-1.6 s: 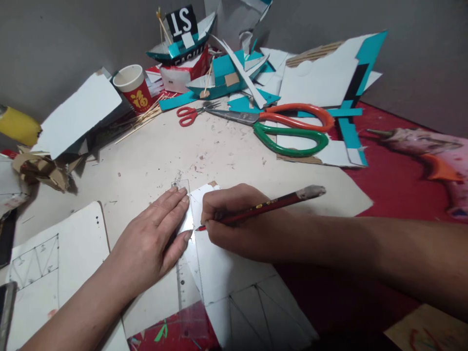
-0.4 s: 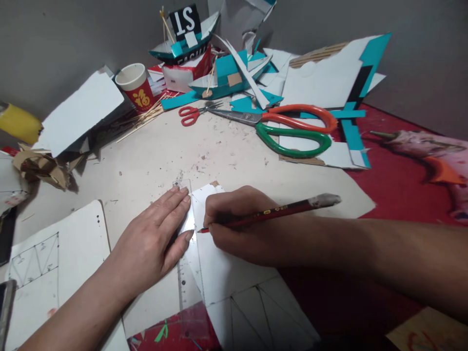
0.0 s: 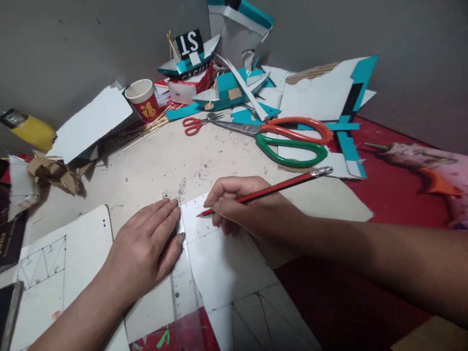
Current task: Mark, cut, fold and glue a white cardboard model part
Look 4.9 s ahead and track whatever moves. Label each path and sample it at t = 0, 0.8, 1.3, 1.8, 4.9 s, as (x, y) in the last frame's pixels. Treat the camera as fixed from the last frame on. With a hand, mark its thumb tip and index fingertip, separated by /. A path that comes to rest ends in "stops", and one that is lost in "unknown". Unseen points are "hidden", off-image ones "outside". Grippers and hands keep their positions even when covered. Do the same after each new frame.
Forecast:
red pencil: (263, 192) (267, 205) (242, 245) (264, 226) (292, 242)
clear plastic ruler: (181, 273) (175, 265) (175, 231) (188, 194) (194, 168)
left hand: (179, 239)/(185, 212) (166, 226)/(160, 202) (115, 198)/(113, 201) (118, 200)/(115, 192) (140, 232)/(148, 219)
right hand: (215, 211)/(210, 212) (204, 186)/(200, 199) (205, 258)/(185, 210) (219, 217)/(201, 195) (227, 214)/(207, 175)

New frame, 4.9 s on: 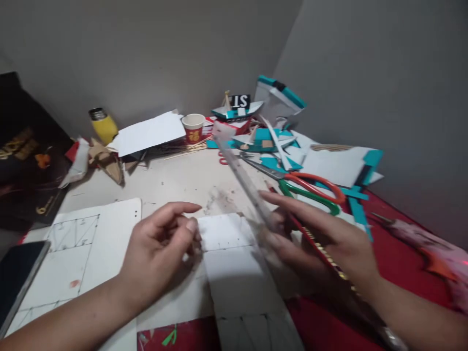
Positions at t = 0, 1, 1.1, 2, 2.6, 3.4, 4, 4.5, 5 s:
red pencil: (325, 258) (285, 272) (294, 276) (302, 258) (261, 252) (263, 257) stops
clear plastic ruler: (246, 185) (228, 271) (225, 271) (229, 287) (230, 286) (230, 279) stops
left hand: (197, 220)/(202, 213) (224, 239)/(221, 265) (218, 235)/(216, 260) (205, 245)/(192, 273) (207, 284)/(215, 240) (209, 288)/(217, 240) stops
right hand: (266, 229)/(258, 193) (236, 255)/(224, 230) (242, 248)/(231, 224) (258, 224)/(244, 207) (239, 237)/(228, 219) (242, 237)/(231, 220) stops

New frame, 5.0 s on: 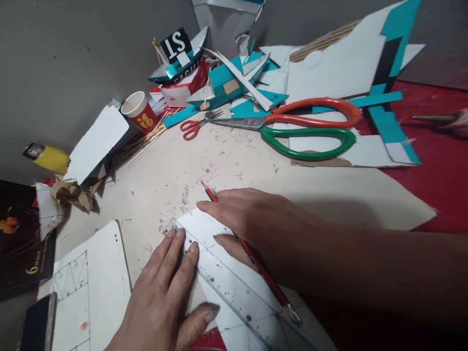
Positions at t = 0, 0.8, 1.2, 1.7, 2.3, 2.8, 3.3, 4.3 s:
red pencil: (249, 252) (247, 249) (251, 240) (251, 214) (248, 226) (248, 232) (248, 234) (249, 238)
clear plastic ruler: (223, 283) (226, 284) (213, 270) (175, 256) (211, 267) (212, 274) stops
left hand: (206, 302)/(197, 248) (197, 290)/(197, 245) (187, 302)/(194, 293) (176, 315)/(172, 330) (182, 286)/(187, 250) (195, 284)/(189, 239) (196, 291)/(189, 241) (195, 297)/(190, 248)
right hand: (220, 233)/(202, 220) (220, 234)/(201, 216) (215, 228)/(200, 206) (214, 208)/(201, 184) (214, 216)/(199, 192) (214, 218)/(201, 194) (217, 219)/(202, 201) (216, 220)/(202, 204)

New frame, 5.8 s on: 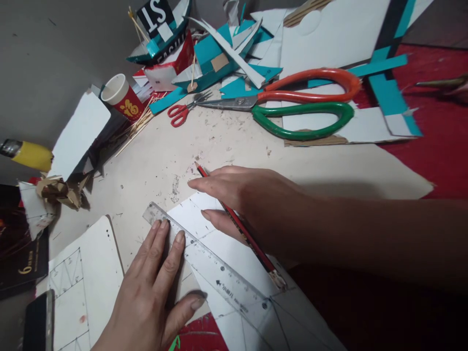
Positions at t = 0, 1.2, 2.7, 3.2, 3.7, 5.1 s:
red pencil: (238, 224) (237, 223) (213, 197) (211, 207) (209, 208) (230, 234)
clear plastic ruler: (205, 263) (206, 262) (204, 254) (203, 253) (204, 253) (206, 257)
left hand: (189, 284)/(183, 238) (199, 296)/(184, 237) (204, 294)/(187, 240) (204, 292)/(182, 237) (204, 291)/(184, 237) (207, 299)/(187, 241)
right hand: (206, 209)/(194, 194) (207, 209)/(195, 194) (177, 214)/(170, 216) (181, 217)/(170, 220) (180, 219)/(168, 222) (180, 236)/(184, 246)

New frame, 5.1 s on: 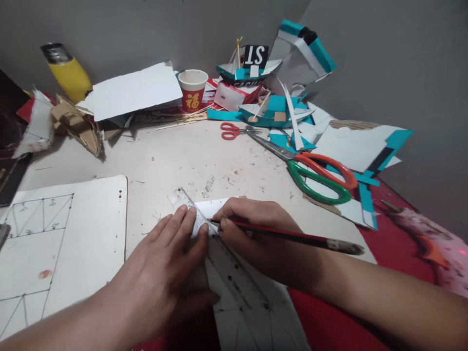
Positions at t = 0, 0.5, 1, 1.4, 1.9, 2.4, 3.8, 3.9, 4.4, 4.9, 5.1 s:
red pencil: (285, 235) (300, 247) (309, 260) (312, 266) (309, 263) (295, 225) hidden hidden (248, 242) (183, 283) (183, 283)
clear plastic ruler: (216, 252) (214, 255) (210, 257) (210, 258) (209, 258) (211, 265) hidden hidden hidden hidden hidden
white cardboard piece with pencil lines: (245, 285) (245, 285) (245, 285) (245, 285) (245, 285) (245, 285) hidden hidden (99, 167) (128, 178) (141, 188)
large scissors with green and orange handles: (301, 166) (301, 166) (301, 166) (301, 166) (301, 166) (301, 166) (301, 166) (301, 166) (301, 166) (296, 161) (288, 160)
left hand: (206, 289)/(209, 230) (211, 296)/(208, 231) (215, 295)/(209, 231) (215, 296)/(209, 232) (215, 297)/(208, 233) (206, 283)/(196, 245) (167, 241)/(172, 218) (188, 286)/(197, 233) (137, 201)/(142, 187) (154, 216)/(160, 214) (158, 227)/(162, 234)
right hand: (222, 221)/(218, 232) (229, 231)/(225, 243) (230, 242)/(222, 247) (233, 242)/(224, 249) (233, 241)/(225, 251) (236, 195)/(222, 192) unknown

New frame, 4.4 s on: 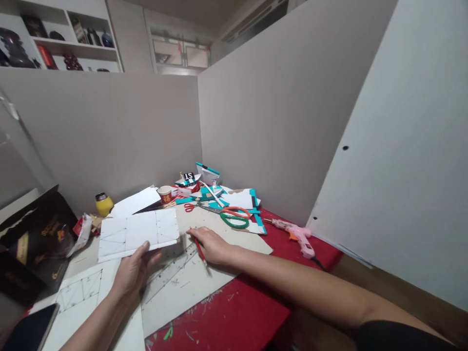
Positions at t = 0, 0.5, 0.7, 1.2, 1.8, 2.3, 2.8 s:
red pencil: (200, 251) (178, 282) stops
white cardboard piece with pencil lines: (139, 234) (148, 239) (153, 242) (162, 251) (183, 301) (171, 215) (144, 249)
large scissors with green and orange handles: (227, 214) (227, 216) (227, 217) (253, 230) (211, 216) (230, 203) (213, 239)
left hand: (153, 245)/(154, 240) (161, 251)/(163, 253) (163, 254)/(165, 260) (161, 254)/(164, 249) (172, 305)/(182, 285) (158, 248)/(164, 246) (175, 262)/(182, 270)
right hand: (195, 247)/(184, 235) (235, 224)/(231, 219) (235, 224)/(234, 219) (255, 241)/(254, 238) (194, 231)/(204, 226) (206, 210)/(219, 210) (186, 255)/(198, 252)

